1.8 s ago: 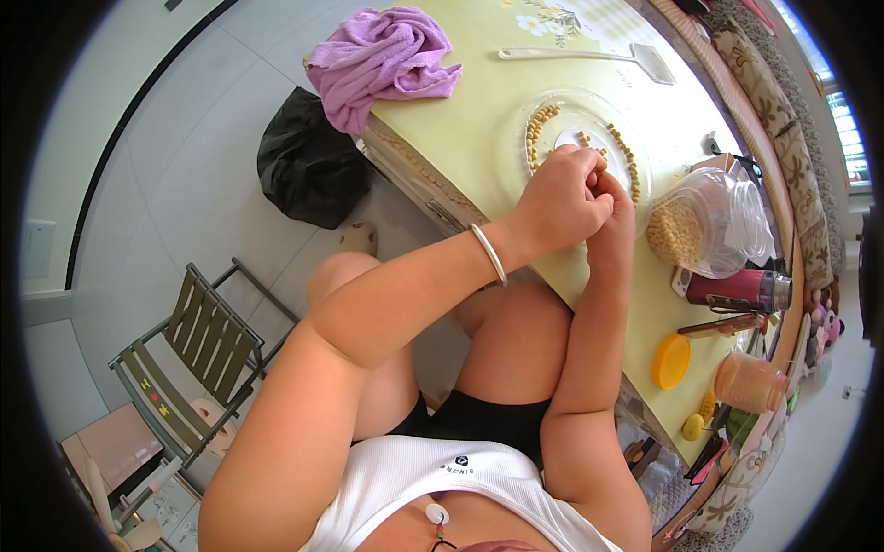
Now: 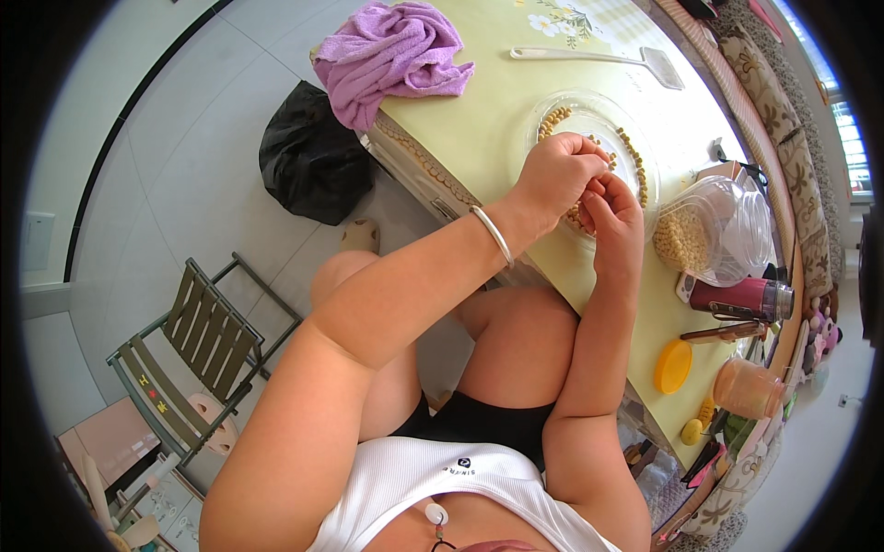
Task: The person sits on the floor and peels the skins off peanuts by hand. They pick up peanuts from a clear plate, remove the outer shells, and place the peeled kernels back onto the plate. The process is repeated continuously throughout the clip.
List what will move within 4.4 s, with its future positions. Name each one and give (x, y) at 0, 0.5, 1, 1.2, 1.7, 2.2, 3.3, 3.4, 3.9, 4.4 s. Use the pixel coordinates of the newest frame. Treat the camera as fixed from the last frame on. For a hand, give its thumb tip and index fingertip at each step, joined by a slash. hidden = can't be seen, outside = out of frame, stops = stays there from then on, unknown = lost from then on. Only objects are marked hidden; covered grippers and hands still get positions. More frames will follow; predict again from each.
left hand: (603, 163)/(607, 162) (600, 163)/(606, 164) (601, 167)/(605, 171) (607, 170)/(608, 171) (608, 168)/(611, 170) (604, 154)/(608, 154) (613, 144)/(618, 145) (608, 137)/(616, 140) (651, 179)/(647, 187) (671, 219)/(657, 195)
right hand: (587, 191)/(584, 173) (584, 192)/(582, 174) (587, 191)/(583, 175) (589, 190)/(588, 171) (593, 187)/(592, 170) (601, 187)/(599, 166) (605, 183)/(594, 165) (612, 182)/(600, 167) (628, 180)/(606, 163) (621, 183)/(601, 167)

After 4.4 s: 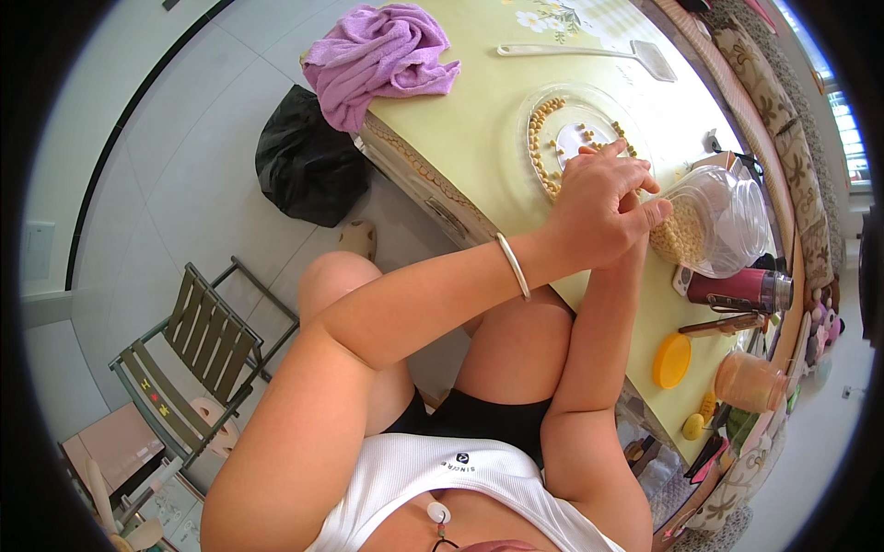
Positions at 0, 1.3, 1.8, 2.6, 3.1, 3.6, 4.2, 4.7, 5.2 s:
left hand: (662, 210)/(649, 187) (616, 130)/(624, 132) (560, 82)/(575, 88) (521, 46)/(536, 49) (460, 61)/(473, 67) (427, 82)/(434, 84) (442, 117)/(443, 122) (478, 153)/(472, 140) (485, 150)/(476, 137)
right hand: (612, 176)/(592, 161) (606, 187)/(582, 183) (622, 214)/(588, 206) (445, 268)/(447, 264) (397, 334)/(396, 333) (459, 190)/(434, 196) (556, 144)/(525, 130) (544, 163)/(524, 146) (804, 199)/(793, 190)

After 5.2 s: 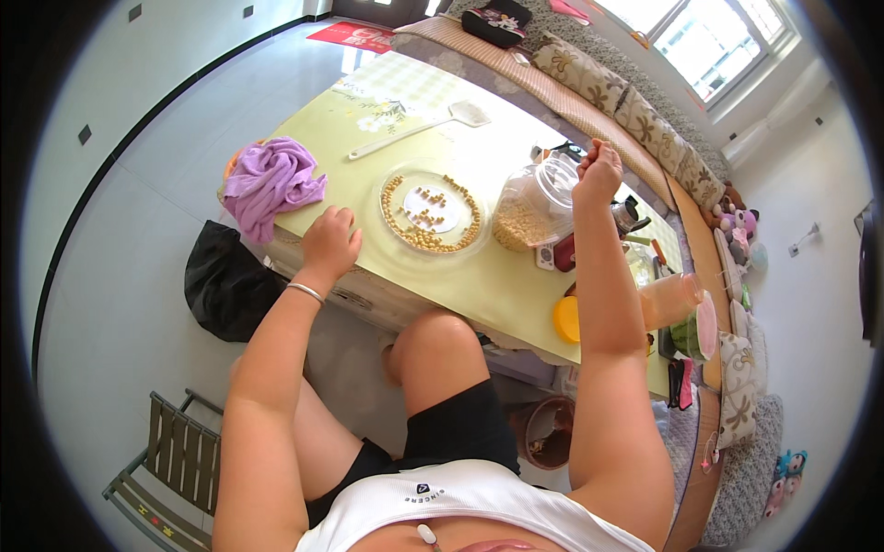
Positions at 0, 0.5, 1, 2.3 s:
smartphone in brown case: (591, 270) (591, 270) (592, 265) (639, 282)
right hand: (602, 143)/(589, 142) (625, 214)/(636, 204) (579, 260)/(603, 249) (632, 291)/(651, 259)

